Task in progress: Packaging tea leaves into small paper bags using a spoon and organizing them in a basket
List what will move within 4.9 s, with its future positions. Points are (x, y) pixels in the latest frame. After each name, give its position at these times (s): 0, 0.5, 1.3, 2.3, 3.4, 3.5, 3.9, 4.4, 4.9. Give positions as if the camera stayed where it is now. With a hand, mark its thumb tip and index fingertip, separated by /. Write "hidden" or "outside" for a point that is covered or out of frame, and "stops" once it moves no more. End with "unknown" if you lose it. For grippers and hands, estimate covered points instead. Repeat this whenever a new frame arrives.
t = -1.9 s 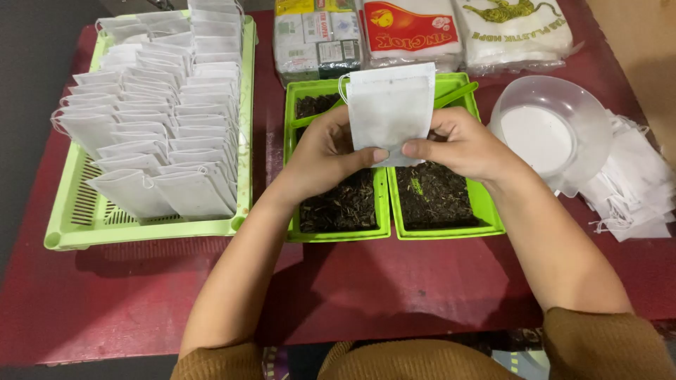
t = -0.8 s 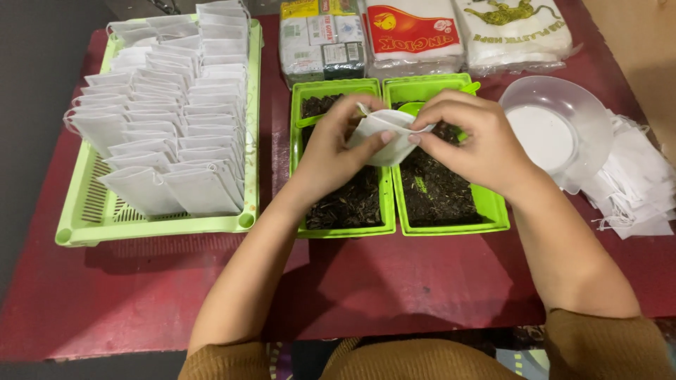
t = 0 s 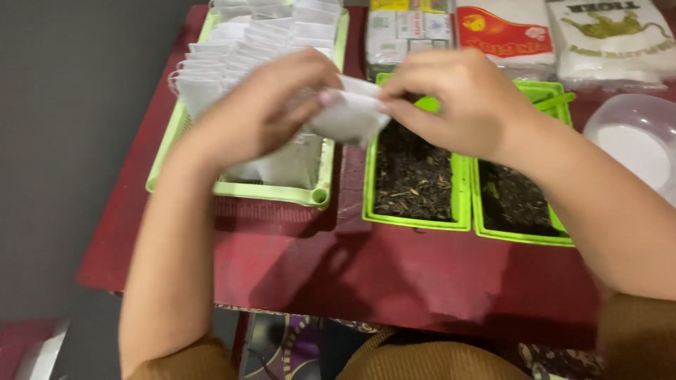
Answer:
white paper tea bag: (346, 114) (162, 73) (201, 112) (197, 100) stops
white paper tea bag: hidden hidden hidden hidden outside outside outside (609, 96) (539, 131)
left hand: (335, 97)/(340, 97) (121, 57)/(141, 54) (175, 98)/(188, 95) (388, 98)/(394, 79) outside outside outside (606, 82)/(598, 77) (531, 102)/(541, 94)
right hand: (382, 105)/(382, 100) (173, 55)/(177, 58) (214, 89)/(211, 96) (439, 101)/(426, 82) outside outside outside (656, 71)/(647, 49) (547, 108)/(555, 105)

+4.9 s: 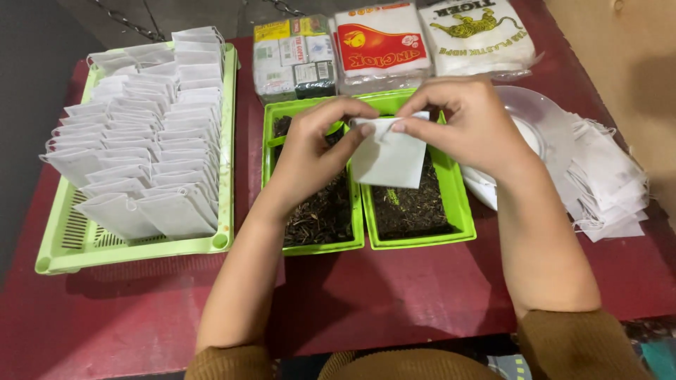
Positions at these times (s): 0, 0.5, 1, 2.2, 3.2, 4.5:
white paper tea bag: (389, 150) (376, 159) (377, 179) (374, 176) (382, 171) (379, 163)
left hand: (370, 126)/(377, 117) (366, 148)/(380, 138) (371, 162)/(373, 156) (371, 164)/(362, 166) (367, 177)/(368, 170) (362, 161)/(365, 153)
right hand: (393, 127)/(400, 121) (392, 143)/(385, 130) (401, 161)/(385, 150) (401, 168)/(393, 161) (402, 169)/(400, 165) (396, 162)/(394, 152)

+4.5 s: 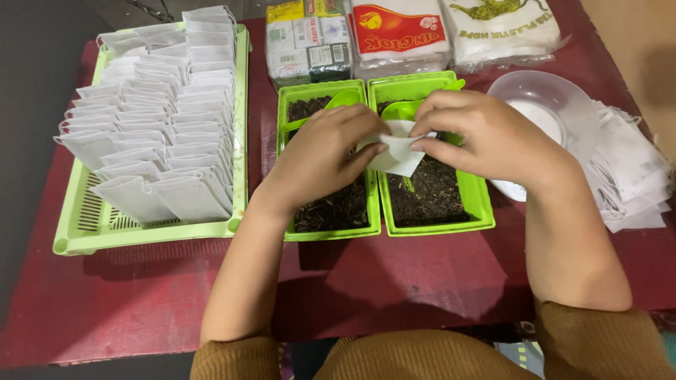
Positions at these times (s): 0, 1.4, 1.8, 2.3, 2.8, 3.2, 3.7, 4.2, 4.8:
white paper tea bag: (398, 149) (397, 130) (396, 131) (390, 147) (388, 148) (382, 150) (389, 163) (392, 150) (393, 154)
left hand: (382, 147)/(385, 138) (356, 149)/(374, 126) (383, 143)/(386, 89) (382, 156)/(385, 146) (380, 150)/(371, 149) (379, 149)/(371, 148) (383, 153)/(370, 150) (376, 155)/(372, 150) (378, 149)/(369, 147)
right hand: (416, 148)/(413, 138) (427, 129)/(425, 120) (424, 131)/(421, 122) (404, 150)/(394, 141) (420, 138)/(407, 94) (408, 150)/(388, 130) (412, 156)/(410, 152) (415, 150)/(410, 147) (413, 148)/(409, 141)

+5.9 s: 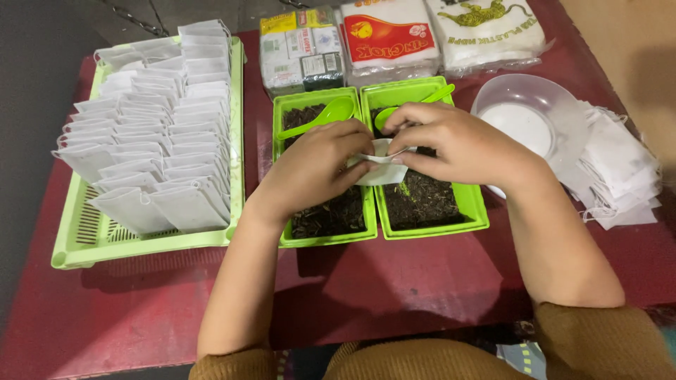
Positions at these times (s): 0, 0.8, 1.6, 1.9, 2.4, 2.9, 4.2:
white paper tea bag: (380, 164) (377, 167) (371, 160) (369, 160) (364, 160) (368, 158) (306, 134)
left hand: (369, 166)/(369, 159) (364, 167)/(363, 163) (360, 170)/(357, 163) (361, 170)/(355, 165) (354, 171)/(356, 165) (352, 159)/(356, 156) (336, 154)/(316, 98)
right hand: (399, 159)/(395, 155) (386, 164)/(396, 163) (380, 170)/(386, 167) (379, 164)/(383, 161) (383, 167)/(385, 164) (388, 159)/(388, 155) (420, 101)/(417, 94)

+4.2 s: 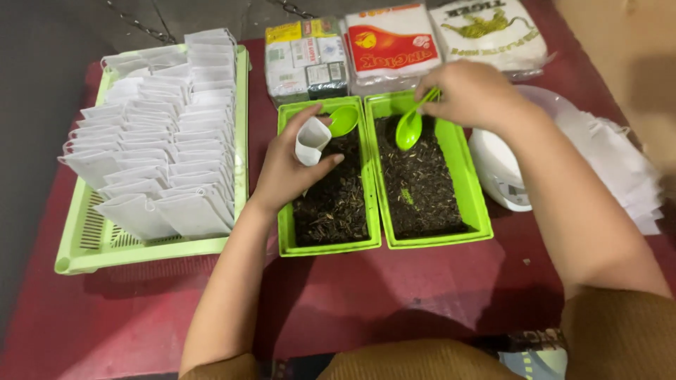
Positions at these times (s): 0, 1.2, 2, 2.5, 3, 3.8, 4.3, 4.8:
white paper tea bag: (312, 141) (310, 140) (302, 139) (305, 139) (312, 148) (298, 136) (305, 137) (307, 138)
green plastic spoon: (416, 117) (352, 164) (364, 157) (389, 106) (352, 104) (361, 181) (347, 193) (352, 204)
left hand: (341, 161)/(322, 105) (343, 154)/(311, 101) (337, 149)/(299, 100) (334, 149)/(301, 102) (341, 154)/(311, 104) (331, 143)/(291, 98) (337, 147)/(300, 101) (337, 148)/(302, 102)
right hand: (425, 110)/(421, 102) (358, 161)/(354, 158) (378, 145)/(374, 140) (420, 95)/(402, 92) (371, 90)/(363, 87) (382, 176)/(368, 173) (361, 194)/(349, 189) (362, 200)/(352, 199)

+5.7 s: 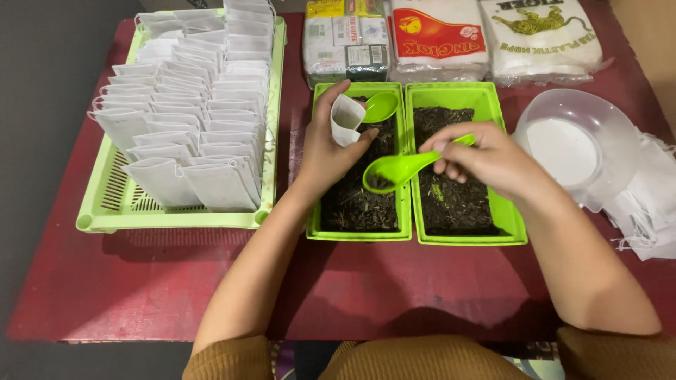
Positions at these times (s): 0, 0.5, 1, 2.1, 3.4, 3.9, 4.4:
white paper tea bag: (346, 120) (355, 126) (353, 131) (349, 120) (360, 134) (351, 125) (336, 115)
green plastic spoon: (414, 164) (432, 100) (402, 96) (400, 197) (431, 108) (418, 107) (380, 167)
left hand: (374, 132)/(347, 82) (380, 141)/(363, 90) (380, 140)/(355, 88) (374, 131)/(351, 78) (387, 148)/(373, 100) (385, 142)/(365, 90) (369, 126)/(340, 82)
right hand: (441, 148)/(424, 151) (459, 88)/(447, 88) (427, 98)/(413, 89) (411, 201)/(403, 193) (458, 97)/(447, 98) (447, 121)/(435, 109) (392, 173)/(379, 163)

